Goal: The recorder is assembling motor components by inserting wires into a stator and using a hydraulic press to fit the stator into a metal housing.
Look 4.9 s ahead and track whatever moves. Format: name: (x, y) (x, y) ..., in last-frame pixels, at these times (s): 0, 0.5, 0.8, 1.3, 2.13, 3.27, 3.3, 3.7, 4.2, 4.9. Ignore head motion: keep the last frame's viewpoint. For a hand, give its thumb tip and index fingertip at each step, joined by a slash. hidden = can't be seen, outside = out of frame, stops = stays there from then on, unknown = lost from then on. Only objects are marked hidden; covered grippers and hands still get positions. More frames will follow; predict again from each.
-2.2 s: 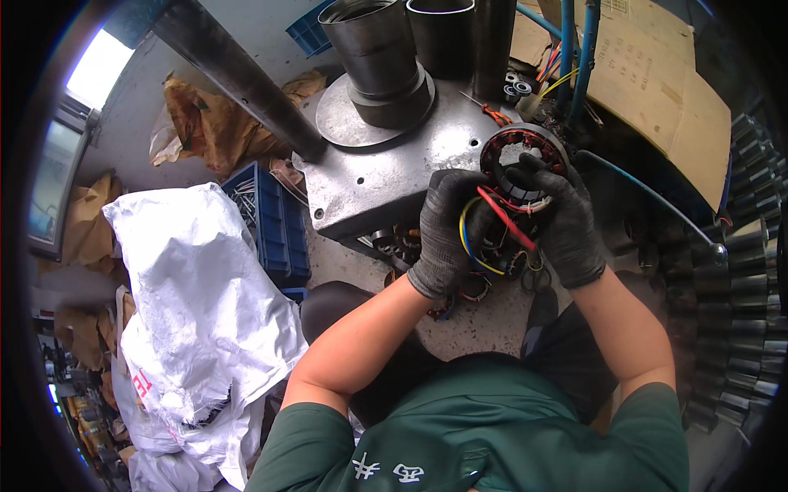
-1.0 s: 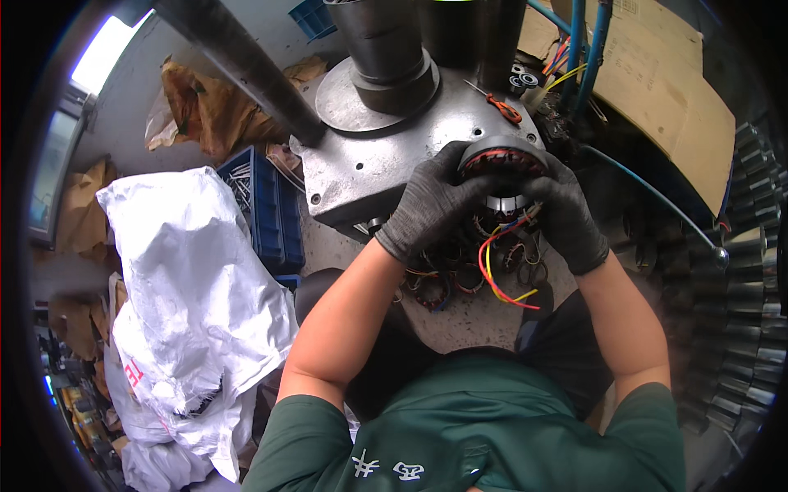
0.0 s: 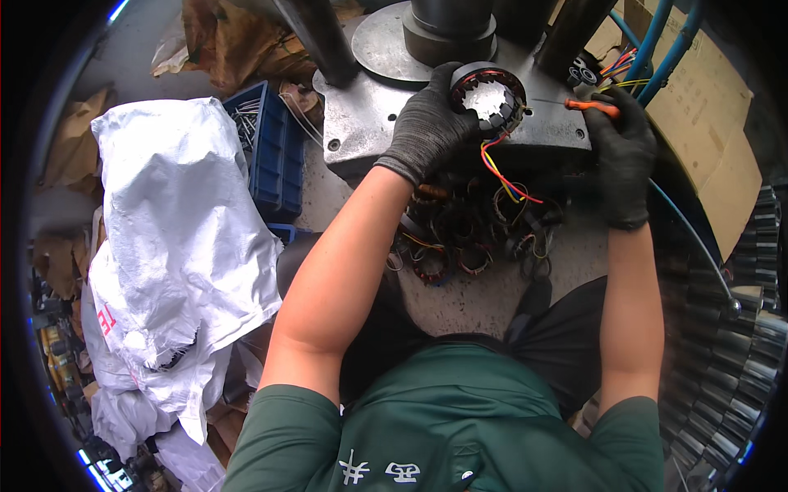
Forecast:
motor stator with colored wires: (488, 101) (503, 101) (495, 99) (497, 101) (512, 112) (493, 99) (494, 100) (485, 99) stops
orange-handled screwdriver: (579, 106) (562, 155) (545, 154) (535, 157) (553, 138) (523, 163) (523, 164) (539, 164) (524, 164) (522, 177)
left hand: (490, 122)/(457, 69) (484, 112)/(479, 67) (477, 110)/(470, 65) (478, 113)/(469, 67) (488, 117)/(495, 78) (474, 110)/(470, 66) (473, 111)/(469, 67) (465, 111)/(466, 69) (465, 113)/(471, 71) (467, 113)/(463, 70)
right hand: (593, 110)/(603, 92) (559, 160)/(565, 144) (539, 160)/(547, 142) (527, 166)/(536, 147) (534, 138)/(544, 130) (511, 161)/(518, 145) (508, 162)/(514, 147) (533, 172)/(538, 156) (516, 166)/(519, 149) (510, 175)/(512, 157)

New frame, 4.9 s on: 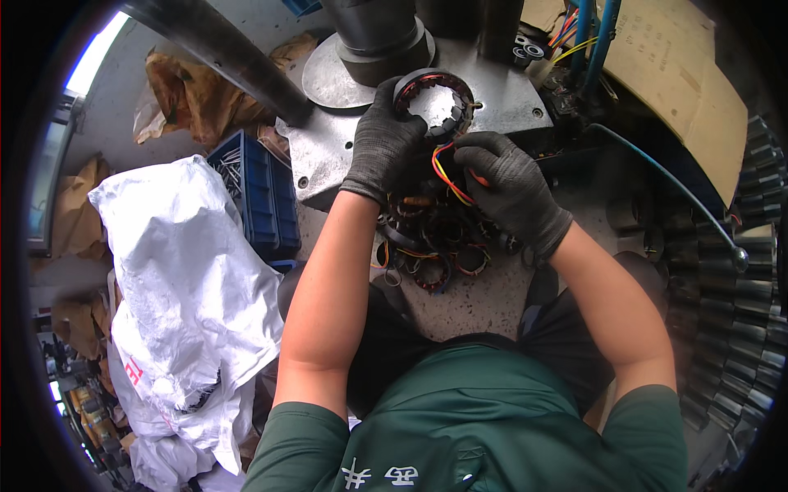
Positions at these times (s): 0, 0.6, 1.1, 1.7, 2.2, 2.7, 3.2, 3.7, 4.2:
motor stator with colored wires: (433, 105) (445, 108) (443, 109) (443, 109) (449, 110) (397, 99) (347, 105) (378, 96) (445, 141)
orange-handled screwdriver: (474, 173) (482, 175) (483, 178) (484, 187) (513, 146) (536, 114) (552, 121) (542, 110) (477, 84)
left hand: (417, 123)/(404, 82) (428, 124)/(410, 85) (426, 124)/(410, 89) (426, 124)/(409, 86) (429, 126)/(412, 87) (379, 118)/(379, 112) (341, 112)/(346, 124) (371, 109)/(376, 115) (430, 147)/(409, 96)
right hand: (464, 174)/(460, 156) (476, 180)/(475, 166) (478, 184)/(475, 167) (482, 193)/(475, 177) (483, 177)/(463, 163) (542, 133)/(537, 115) (563, 141)/(559, 128) (552, 129)/(546, 112) (499, 98)/(492, 82)

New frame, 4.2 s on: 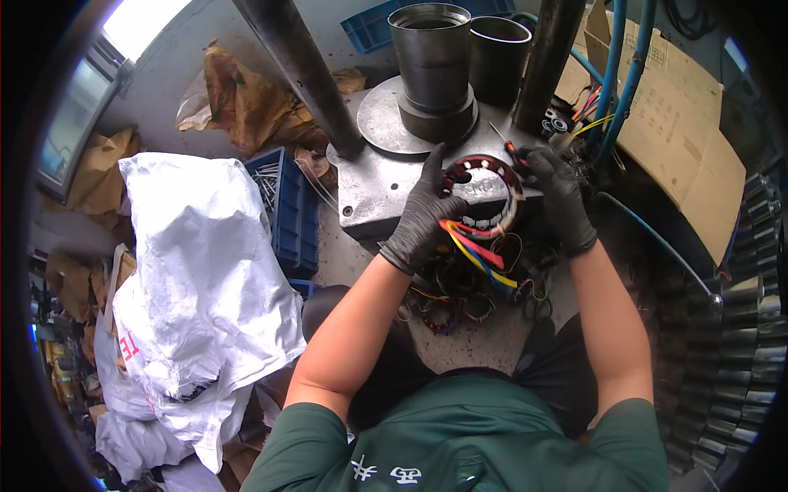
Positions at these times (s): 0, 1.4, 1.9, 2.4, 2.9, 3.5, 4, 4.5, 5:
motor stator with colored wires: (480, 197) (524, 212) (516, 210) (501, 208) (464, 188) (463, 206) (480, 208) (482, 215) (486, 219)
orange-handled screwdriver: (511, 150) (489, 152) (489, 152) (489, 152) (489, 152) (525, 136) (544, 200) stops
left hand: (468, 200)/(455, 152) (512, 217)/(513, 188) (505, 205)/(494, 184) (493, 193)/(481, 177) (459, 206)/(458, 180) (447, 217)/(443, 183) (460, 221)/(455, 183) (466, 227)/(463, 190) (468, 232)/(475, 200)
right hand: (529, 166)/(524, 151) (556, 216)/(529, 186) (551, 208)/(518, 189) (523, 224)/(512, 201) (514, 193)/(524, 158) (535, 152)/(538, 135) (562, 208)/(561, 188) (547, 211)/(549, 190) (567, 202)/(554, 185)

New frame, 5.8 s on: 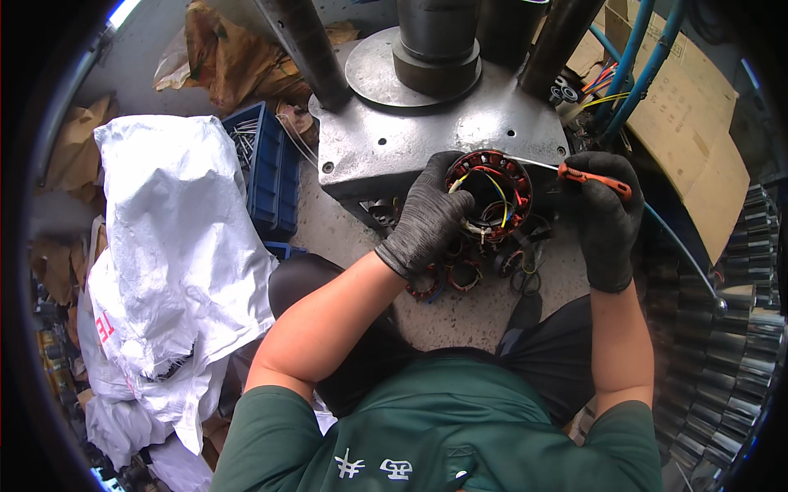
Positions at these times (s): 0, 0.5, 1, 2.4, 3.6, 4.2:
motor stator with colored wires: (486, 193) (491, 197) (502, 211) (494, 208) (550, 210) outside
orange-handled screwdriver: (571, 173) (574, 178) (537, 178) (521, 115) stops
left hand: (468, 202)/(466, 163) (468, 206)/(467, 160) (479, 214)/(483, 170) (474, 213)/(475, 158) (506, 254)/(528, 195) outside
right hand: (588, 186)/(586, 161) (595, 191)/(591, 165) (565, 186)/(552, 168) (520, 187)/(521, 175) (561, 187)/(537, 180) (535, 211)/(525, 181)

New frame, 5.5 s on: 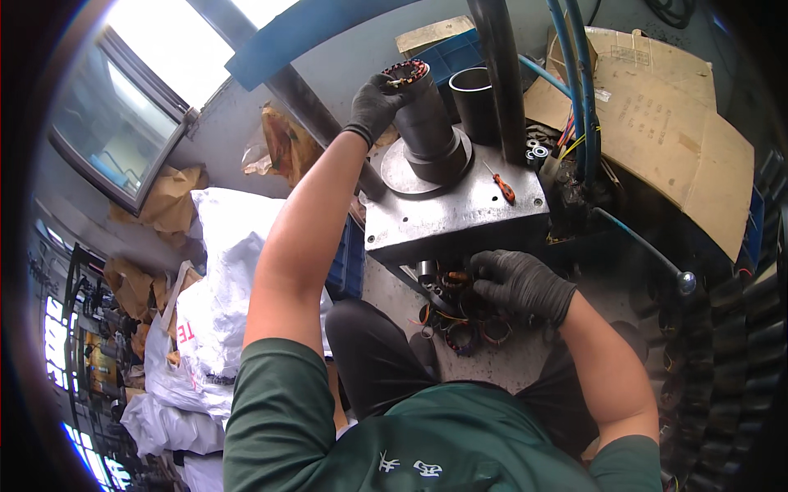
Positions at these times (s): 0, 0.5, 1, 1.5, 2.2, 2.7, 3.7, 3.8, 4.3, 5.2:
shiny cylindrical metal housing: hidden hidden (373, 419) (385, 418) (308, 254) (340, 80) (389, 50) (393, 50) (385, 51) (374, 63)
blue press lever with ball knob: (642, 240) (642, 240) (642, 240) (642, 240) (624, 178) (624, 183) (629, 198) (630, 199) (633, 209) (621, 258)
left hand: (413, 95)/(395, 83) (395, 114)/(369, 78) (352, 359)/(349, 360) (396, 432)/(387, 419) (306, 287)/(300, 278) (328, 115)/(320, 111) (366, 33)/(354, 42) (370, 33)/(356, 41) (373, 29)/(359, 41) (446, 198)/(441, 183)
right hand: (482, 284)/(477, 264) (507, 292)/(503, 269) (549, 280)/(540, 266) (700, 236)/(696, 213) (663, 125)/(678, 100) (664, 135)/(684, 115) (667, 139)/(667, 131) (664, 146)/(665, 138) (664, 169)/(664, 159) (632, 325)/(641, 325)

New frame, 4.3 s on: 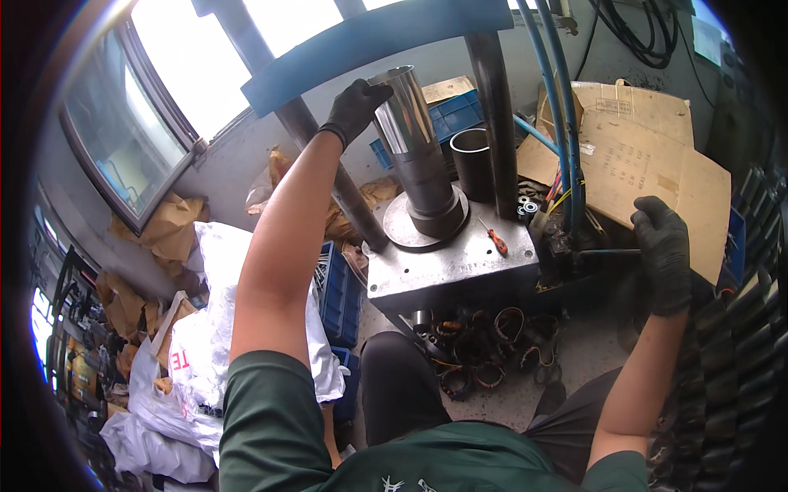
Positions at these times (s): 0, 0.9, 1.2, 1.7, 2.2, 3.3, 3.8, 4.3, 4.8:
blue press lever with ball knob: (614, 252) (605, 297) (595, 298) (595, 296) (596, 297) (595, 295) (597, 295) (591, 295) (598, 297)
left hand: (391, 89)/(375, 98) (447, 251)/(442, 236) (439, 260)/(436, 250) (440, 259)/(436, 248) (440, 258)/(436, 248) (442, 254)/(437, 246) stops
right hand: (641, 214)/(641, 205) (620, 355)/(628, 353) (615, 352)/(623, 350) (620, 350)/(631, 350) (624, 350)/(634, 349) (625, 348)/(635, 351) (630, 347)/(638, 351) (624, 356)/(630, 352) (635, 367)/(633, 358)

